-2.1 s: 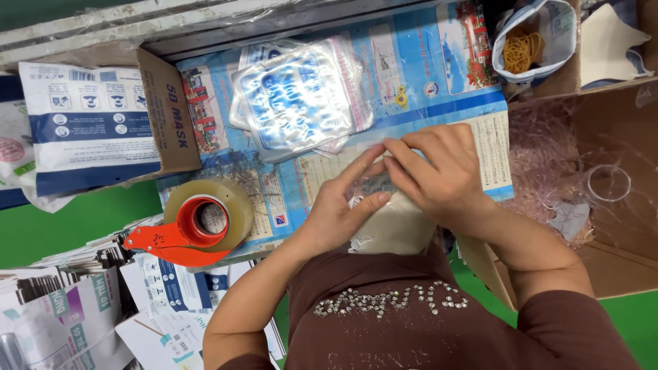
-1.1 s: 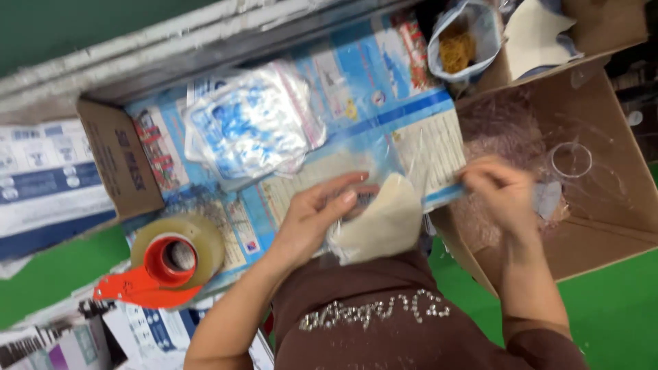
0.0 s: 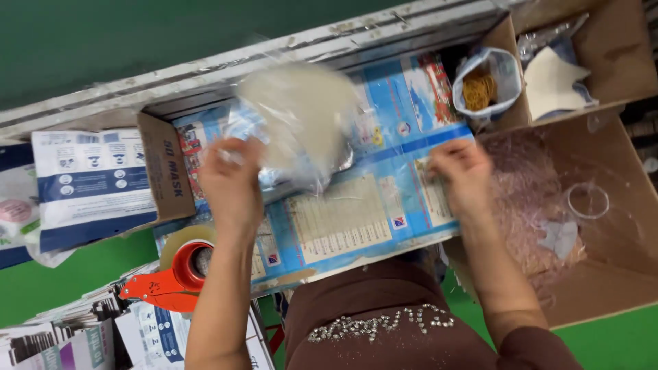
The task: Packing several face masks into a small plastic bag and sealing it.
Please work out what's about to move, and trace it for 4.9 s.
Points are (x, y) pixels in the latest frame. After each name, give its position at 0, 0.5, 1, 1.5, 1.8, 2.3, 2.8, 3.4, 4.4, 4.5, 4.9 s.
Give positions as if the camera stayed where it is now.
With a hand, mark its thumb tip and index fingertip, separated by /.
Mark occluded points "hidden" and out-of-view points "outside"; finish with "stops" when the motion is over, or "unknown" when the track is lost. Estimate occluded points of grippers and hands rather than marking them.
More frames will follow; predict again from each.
clear plastic bag of cream masks: (298, 118) outside outside outside outside outside outside outside hidden hidden hidden
stack of cream face masks: hidden hidden hidden hidden hidden outside outside outside (388, 217) (387, 197) (393, 218)
left hand: (259, 152)/(247, 146) (398, 196)/(403, 188) (404, 196)/(410, 187) (403, 196)/(409, 187) (403, 194)/(409, 187) (405, 194)/(411, 188) (404, 193)/(409, 188) (404, 194)/(408, 183) (352, 245)/(366, 212) (366, 248)/(369, 218) (379, 243)/(382, 215)
right hand: (437, 153)/(443, 148) (412, 163)/(412, 155) (409, 164)/(412, 155) (408, 163)/(410, 155) (409, 156)/(411, 143) outside outside outside (403, 245)/(397, 204) (398, 240)/(396, 199) (384, 232)/(383, 198)

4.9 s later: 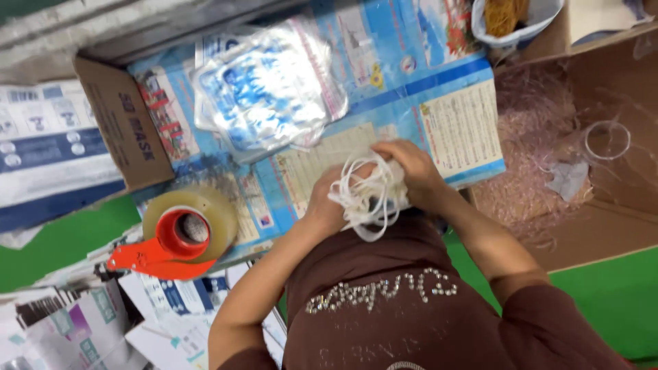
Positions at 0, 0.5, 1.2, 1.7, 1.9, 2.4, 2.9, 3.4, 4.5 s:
stack of cream face masks: (370, 192) (370, 209) (336, 93) (376, 165) (362, 193) (349, 184) (355, 171) (361, 213) (404, 217)
small clear plastic bag: hidden (262, 93) (254, 109) (315, 188) (356, 193) (361, 180) (363, 159) (366, 197) (397, 202)
left hand: (370, 199)/(373, 170) (363, 199)/(374, 178) (289, 118)/(287, 110) (337, 181)/(322, 150) (373, 207)/(373, 181) (373, 198)/(365, 177) (339, 172)/(344, 161) (355, 175)/(340, 120) (358, 174)/(379, 151)
right hand: (375, 188)/(375, 151) (374, 192)/(365, 151) (341, 122)/(344, 92) (365, 185)/(360, 160) (366, 202)/(357, 175) (380, 188)/(379, 178) (422, 134)/(423, 127) (353, 140)/(345, 115) (442, 169)/(434, 149)

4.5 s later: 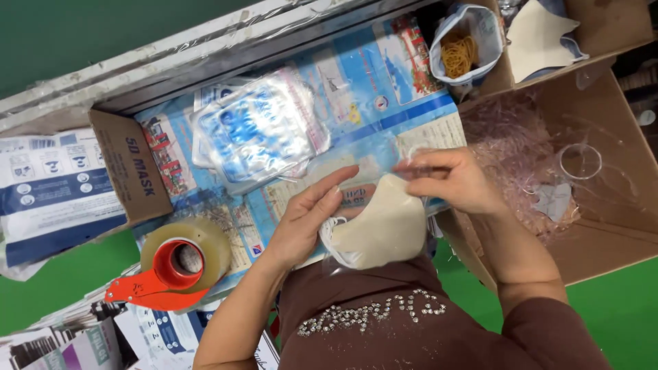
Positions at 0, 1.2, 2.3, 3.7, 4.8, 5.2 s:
stack of cream face masks: (380, 228) outside outside stops
small clear plastic bag: (376, 218) outside outside stops
stack of cream face masks: hidden hidden outside outside (338, 182) (346, 210)
left hand: (336, 193)/(355, 172) (198, 79)/(153, 48) (388, 171)/(396, 163) (363, 166)/(345, 133) (336, 220)/(340, 197) (350, 225)/(344, 199)
right hand: (414, 184)/(405, 168) (398, 129)/(399, 122) (396, 132)/(398, 124) outside (367, 206)/(364, 177) (350, 202)/(348, 185)

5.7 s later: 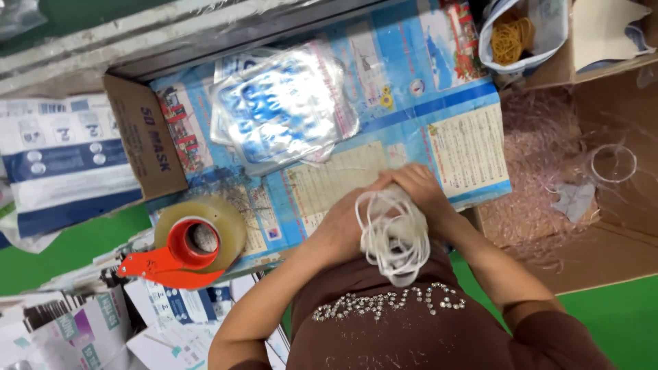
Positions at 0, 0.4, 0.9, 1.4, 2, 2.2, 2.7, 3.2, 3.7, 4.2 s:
stack of cream face masks: (393, 228) (395, 227) (381, 84) (390, 121) (400, 181) (382, 205) (370, 198) (373, 212) (380, 242) (383, 209)
small clear plastic bag: hidden (281, 108) (271, 113) (279, 124) (333, 218) (370, 211) (371, 194) (369, 197) (380, 223) (379, 196)
left hand: (390, 219)/(390, 184) (387, 213)/(386, 192) (319, 102)/(302, 89) (335, 152)/(334, 139) (368, 212)/(355, 181) (399, 233)/(392, 181) (386, 198)/(373, 185) (364, 179)/(358, 163) (376, 192)/(360, 139) (357, 179)/(360, 155)
right hand: (385, 206)/(387, 176) (379, 216)/(374, 192) (370, 110)/(365, 94) (375, 140)/(373, 117) (379, 208)/(372, 174) (376, 219)/(368, 201) (395, 196)/(391, 185) (418, 167)/(428, 159) (373, 158)/(369, 136) outside

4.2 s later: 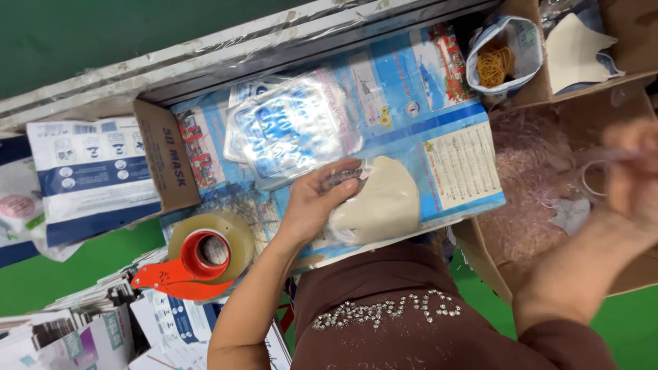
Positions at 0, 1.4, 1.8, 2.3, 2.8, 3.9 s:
stack of cream face masks: (378, 203) (406, 227) (176, 8) outside stops
small clear plastic bag: (374, 195) (400, 228) (177, 17) outside stops
left hand: (353, 185)/(356, 164) (357, 226)/(356, 224) (169, 52)/(153, 48) (395, 160)/(402, 155) (416, 173)/(420, 168) (416, 165)/(421, 162)
right hand: (645, 155)/(642, 165) (428, 200)/(433, 189) (555, 186)/(553, 181) (546, 191)/(542, 174) (356, 72)/(350, 34) outside

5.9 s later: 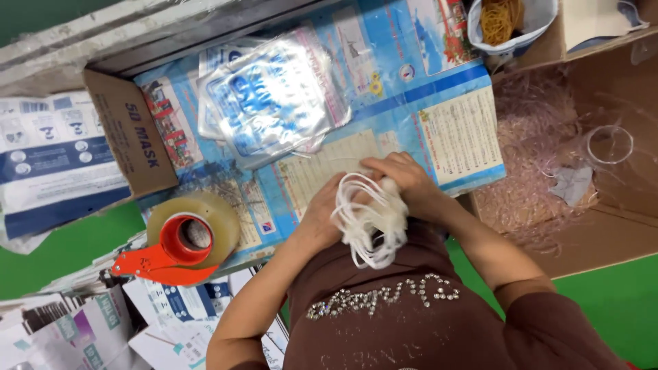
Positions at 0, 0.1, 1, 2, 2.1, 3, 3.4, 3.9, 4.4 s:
stack of cream face masks: (372, 214) (383, 220) (343, 75) (373, 189) (363, 190) (370, 224) (378, 234) (381, 207) (396, 247)
small clear plastic bag: hidden (271, 97) (266, 109) (360, 198) (362, 191) (369, 208) (377, 219) (376, 193) (390, 232)
left hand: (370, 215)/(376, 192) (371, 218)/(379, 195) (298, 90)/(295, 87) (389, 218)/(379, 180) (373, 207)/(355, 154) (361, 198)/(356, 161) (367, 201)/(350, 143) (349, 178)/(361, 151) (361, 211)/(375, 181)
right hand: (373, 198)/(368, 166) (374, 196)/(370, 164) (344, 104)/(344, 77) (365, 209)/(356, 199) (375, 210)/(365, 186) (372, 169)/(370, 159) (367, 155)/(360, 139) (559, 177)/(559, 176) (424, 199)/(416, 188)

